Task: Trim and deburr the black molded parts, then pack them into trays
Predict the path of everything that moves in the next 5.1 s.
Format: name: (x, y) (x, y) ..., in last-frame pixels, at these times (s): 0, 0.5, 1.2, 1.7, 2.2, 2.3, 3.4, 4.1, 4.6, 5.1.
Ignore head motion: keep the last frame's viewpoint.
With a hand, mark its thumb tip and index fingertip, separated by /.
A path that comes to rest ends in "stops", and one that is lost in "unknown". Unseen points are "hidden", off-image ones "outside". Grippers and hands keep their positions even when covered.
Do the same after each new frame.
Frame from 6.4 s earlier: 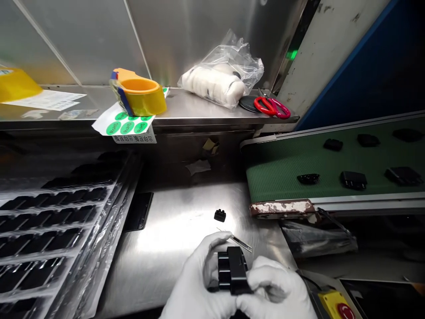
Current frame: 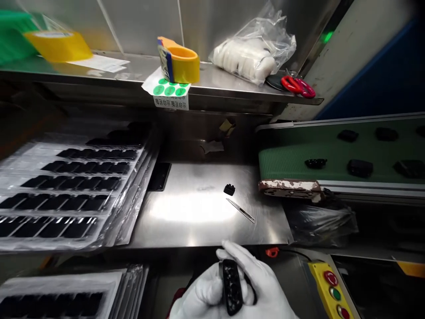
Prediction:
black molded plastic part: (232, 286) (223, 254) (210, 263) (208, 252) (206, 255) (207, 256) (217, 244) (215, 266) (206, 274) (210, 276)
left hand: (222, 282)/(238, 289) (227, 264)/(229, 253) (208, 262)/(208, 251) (205, 276)/(200, 229) (212, 269)/(207, 249) (212, 266)/(210, 249) (211, 277)/(211, 226) (207, 256)/(219, 265) (207, 264)/(218, 273) (203, 264)/(220, 279)
right hand: (233, 299)/(231, 248) (218, 289)/(222, 235) (204, 282)/(215, 279) (208, 272)/(211, 275) (213, 276)/(212, 268) (212, 276)/(212, 268) (220, 256)/(236, 267) (210, 303)/(212, 226) (194, 306)/(202, 229) outside/(203, 236)

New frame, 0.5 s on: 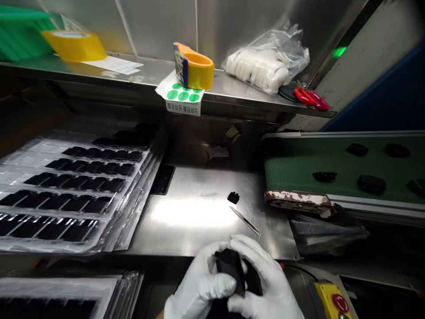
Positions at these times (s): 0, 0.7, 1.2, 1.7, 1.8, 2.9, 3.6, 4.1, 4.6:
black molded plastic part: (230, 269) (217, 280) (214, 266) (212, 269) (214, 271) (223, 258) (222, 282) (213, 293) (218, 295)
left hand: (240, 285)/(241, 272) (217, 281)/(219, 269) (214, 297)/(209, 242) (222, 289)/(217, 266) (222, 286)/(220, 267) (219, 297)/(218, 238) (217, 274)/(229, 284) (219, 285)/(230, 295) (215, 285)/(233, 303)
right hand: (227, 311)/(232, 250) (213, 303)/(224, 300) (216, 291)/(219, 295) (221, 295)/(220, 287) (221, 296)/(221, 287) (229, 273)/(245, 286) outside/(220, 238) outside/(214, 244) outside/(214, 253)

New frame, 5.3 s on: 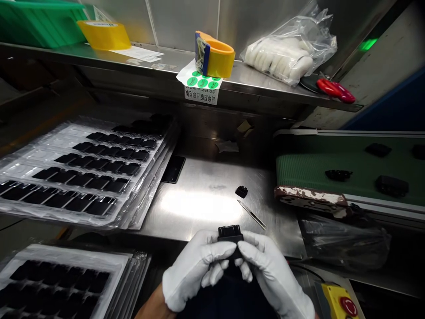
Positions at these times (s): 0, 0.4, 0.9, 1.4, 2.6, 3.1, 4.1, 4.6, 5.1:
black molded plastic part: (230, 237) (237, 262) (237, 273) (243, 270) outside (19, 171) stops
black molded plastic part: (241, 191) (241, 191) (241, 191) (241, 191) hidden hidden (204, 233) (234, 253) (229, 243)
left hand: (236, 244)/(237, 269) (236, 261)/(246, 239) (234, 257)/(244, 245) (241, 271)/(253, 257) outside unknown
right hand: (236, 241)/(227, 247) (239, 263)/(238, 248) (241, 269)/(243, 267) (235, 283)/(240, 254) unknown

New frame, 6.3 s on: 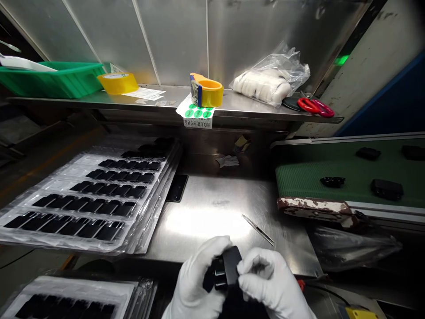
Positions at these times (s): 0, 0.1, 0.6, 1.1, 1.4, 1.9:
black molded plastic part: (227, 269) (227, 263) (219, 268) (211, 282) (212, 283) (212, 262)
right hand: (233, 285)/(240, 275) (230, 285)/(239, 277) (225, 286)/(242, 291) (221, 302)/(228, 269) (229, 306)/(230, 261) (219, 275)/(211, 261)

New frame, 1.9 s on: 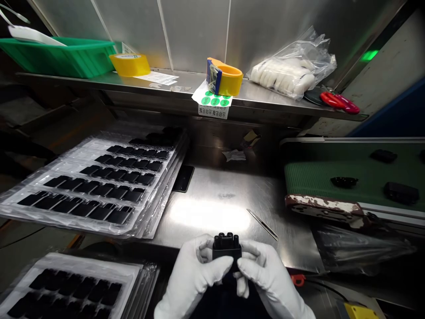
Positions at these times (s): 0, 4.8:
black molded plastic part: (226, 249) outside
orange air blow gun with metal nozzle: (298, 280) outside
left hand: (237, 262)/(236, 254) outside
right hand: (236, 261)/(224, 248) outside

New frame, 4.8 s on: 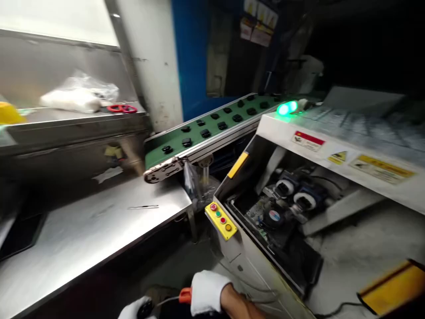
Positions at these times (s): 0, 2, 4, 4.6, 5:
black molded plastic part: (145, 309) (150, 294) outside outside outside
orange air blow gun with metal nozzle: (185, 296) (201, 286) hidden (57, 241) (57, 241)
left hand: (154, 317)/(156, 307) (160, 297)/(159, 291) outside outside outside
right hand: outside/(198, 304) (200, 301)/(206, 301) outside outside outside

